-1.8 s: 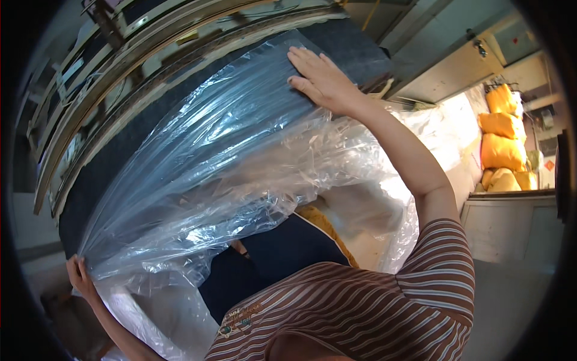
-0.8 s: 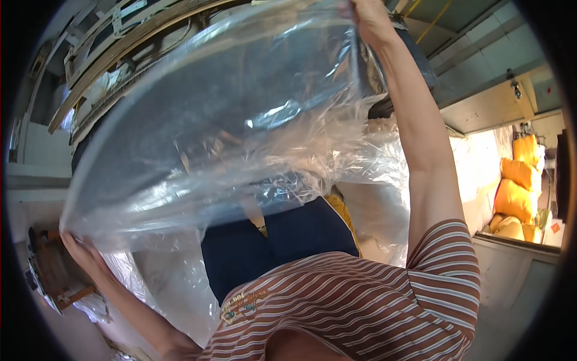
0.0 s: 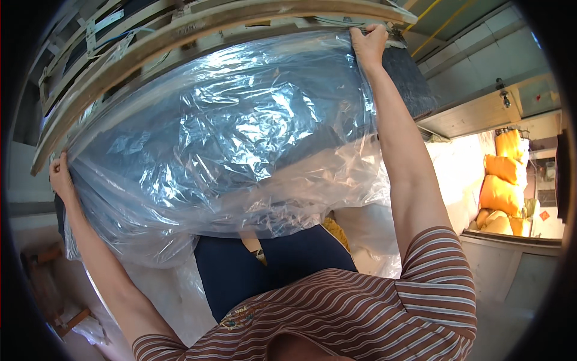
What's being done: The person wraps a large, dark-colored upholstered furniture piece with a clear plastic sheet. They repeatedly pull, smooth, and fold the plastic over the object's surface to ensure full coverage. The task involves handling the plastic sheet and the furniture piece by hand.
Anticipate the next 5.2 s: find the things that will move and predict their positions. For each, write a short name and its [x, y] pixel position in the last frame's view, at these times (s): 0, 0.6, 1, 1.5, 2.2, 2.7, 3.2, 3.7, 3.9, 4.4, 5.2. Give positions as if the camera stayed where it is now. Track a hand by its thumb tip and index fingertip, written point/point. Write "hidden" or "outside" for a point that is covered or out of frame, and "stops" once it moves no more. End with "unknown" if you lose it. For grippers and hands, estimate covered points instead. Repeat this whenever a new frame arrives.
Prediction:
clear plastic sheet: [230, 144] [234, 149] [230, 148] [230, 170] [216, 214] [226, 188] [249, 151] [242, 143] [241, 144] [243, 122] [299, 66]
clear plastic sheet: hidden hidden hidden hidden hidden hidden hidden hidden hidden [367, 194] [441, 230]
left hand: [62, 153]/[63, 160] [49, 191]/[52, 188] [189, 216]/[189, 202] [195, 267]/[193, 247] [246, 305]/[251, 286] [44, 198]/[46, 193] [56, 218]/[52, 219] [50, 186]/[47, 179] [116, 174]/[120, 153] [148, 116]/[148, 100] [257, 98]/[259, 79]
right hand: [355, 27]/[369, 28] [344, 48]/[349, 50] [362, 60]/[365, 59] [375, 80]/[383, 62] [335, 260]/[337, 247] [435, 139]/[433, 136] [398, 67]/[408, 54] [437, 50]/[430, 52] [435, 100]/[430, 103] [377, 177]/[378, 180] [459, 229]/[460, 224]

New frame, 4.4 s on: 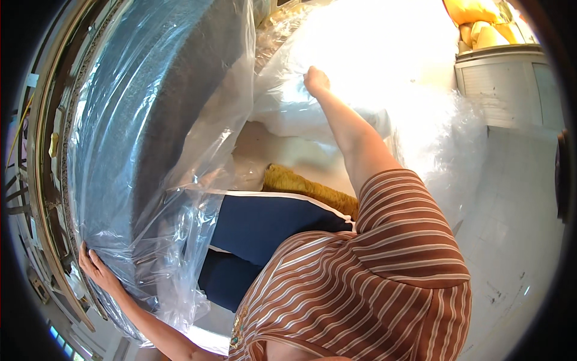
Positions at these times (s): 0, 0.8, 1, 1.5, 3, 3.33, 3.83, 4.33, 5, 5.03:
clear plastic sheet: [149, 158] [122, 93] stops
clear plastic sheet: [311, 99] [388, 115] [400, 148] [339, 149] [197, 304] [196, 333] [175, 335] [173, 301] [166, 319] [166, 318]
left hand: [89, 251]/[82, 241] [83, 218]/[75, 205] [283, 163]/[299, 157] [163, 189]/[166, 180] [179, 309]/[169, 310] [159, 344]/[156, 341] outside [129, 312]/[127, 316] [138, 344]/[140, 346] [138, 344]/[140, 345]
right hand: [305, 76]/[311, 77] [423, 95]/[418, 86] [320, 208]/[313, 203] [392, 41]/[385, 21] [119, 276]/[113, 271] [160, 321]/[132, 313] [129, 286]/[131, 280] [123, 250]/[118, 240] [126, 247]/[130, 237] [126, 247]/[129, 237]

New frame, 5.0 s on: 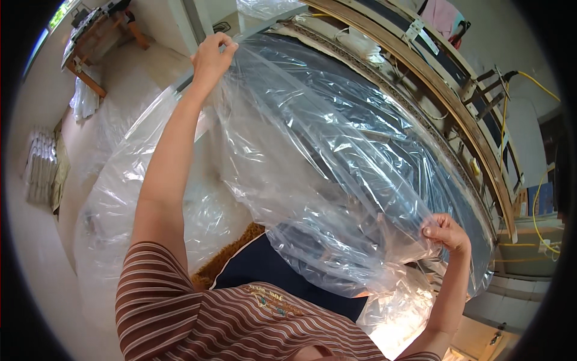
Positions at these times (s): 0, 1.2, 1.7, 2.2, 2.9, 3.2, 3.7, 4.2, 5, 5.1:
clear plastic sheet: [311, 185] [380, 241] [379, 223] [375, 228] [381, 207] [392, 224] [362, 250] [348, 244] [366, 202] [366, 198]
left hand: [229, 43]/[224, 43] [222, 25]/[217, 23] [154, 32]/[156, 32] [98, 67]/[103, 64] [237, 17]/[236, 17] [225, 17]/[226, 16] [125, 25]/[127, 26] [70, 115]/[73, 112] [263, 25]/[263, 26] [268, 25]/[268, 26]
right hand: [426, 231]/[424, 232] [464, 309]/[463, 308] [466, 244]/[474, 232] [465, 234]/[470, 225] [507, 244]/[510, 244] [502, 242]/[504, 241] [461, 269]/[459, 270] [459, 245]/[461, 244] [499, 244]/[500, 243] [497, 247]/[498, 246]

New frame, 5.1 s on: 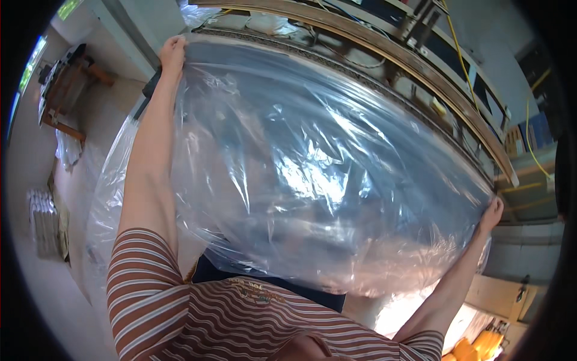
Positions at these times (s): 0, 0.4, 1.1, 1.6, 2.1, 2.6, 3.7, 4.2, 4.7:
clear plastic sheet: [311, 171] [317, 161] [310, 152] [345, 187] [383, 215] [398, 228] [372, 203] [362, 220] [343, 175]
left hand: [183, 38]/[185, 38] [209, 25]/[210, 28] [181, 24]/[186, 29] [133, 45]/[129, 40] [302, 92]/[298, 90] [283, 85]/[277, 85] [179, 77]/[181, 75] [148, 143]/[148, 143] [199, 40]/[200, 40]
right hand: [495, 194]/[496, 193] [496, 191]/[496, 192] [498, 191]/[497, 192] [446, 213]/[456, 202] [478, 239]/[491, 239] [492, 253]/[490, 248] [464, 190]/[467, 195] [457, 188]/[459, 185] [478, 167]/[476, 167]

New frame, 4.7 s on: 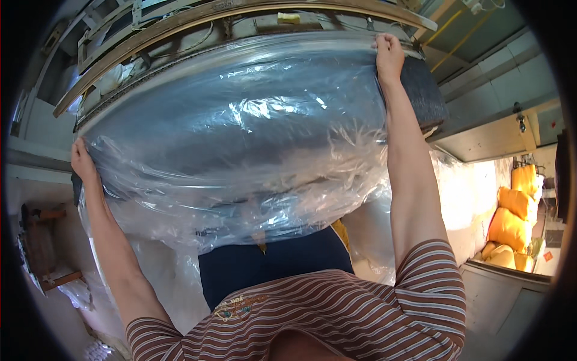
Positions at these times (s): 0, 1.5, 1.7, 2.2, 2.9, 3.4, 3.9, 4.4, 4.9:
clear plastic sheet: [243, 144] [222, 162] [228, 159] [199, 159] [138, 222] [208, 208] [232, 219] [214, 252] [155, 304]
left hand: [78, 140]/[80, 138] [161, 96]/[165, 85] [226, 64]/[223, 49] [131, 241]/[125, 241] [118, 272]/[115, 261] [280, 277]/[292, 267] [209, 232]/[204, 219] [199, 270]/[184, 273] [70, 315]/[57, 305]
right hand: [377, 35]/[376, 36] [409, 65]/[412, 64] [267, 137]/[254, 117] [316, 81]/[309, 64] [175, 170]/[177, 158] [233, 221]/[219, 190] [245, 256]/[238, 252] [210, 284]/[220, 272] [146, 268]/[144, 244]

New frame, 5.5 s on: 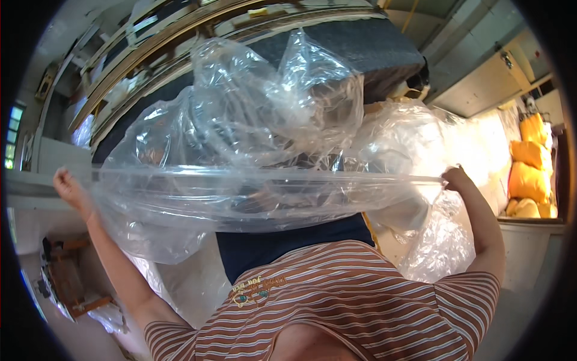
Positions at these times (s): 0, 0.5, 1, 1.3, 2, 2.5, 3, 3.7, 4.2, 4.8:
clear plastic sheet: [252, 158] [342, 180] [337, 94] [325, 126] [256, 156] [204, 158] [196, 166] [275, 157] [283, 123] [279, 134]
left hand: [63, 174]/[62, 171] [337, 150]/[342, 146] [90, 213]/[89, 213] [95, 212]/[93, 213] [89, 166]/[91, 166] [84, 169]/[85, 170] [87, 170]/[87, 170] [90, 167]/[91, 169] [92, 168]/[96, 170] [89, 189]/[87, 191]
right hand: [447, 191]/[447, 183] [542, 136]/[545, 141] outside [395, 34]/[393, 26] [272, 21]/[265, 16] [192, 218]/[197, 213] [236, 187]/[233, 189] [371, 146]/[369, 137] [411, 48]/[410, 36] [377, 34]/[380, 37]

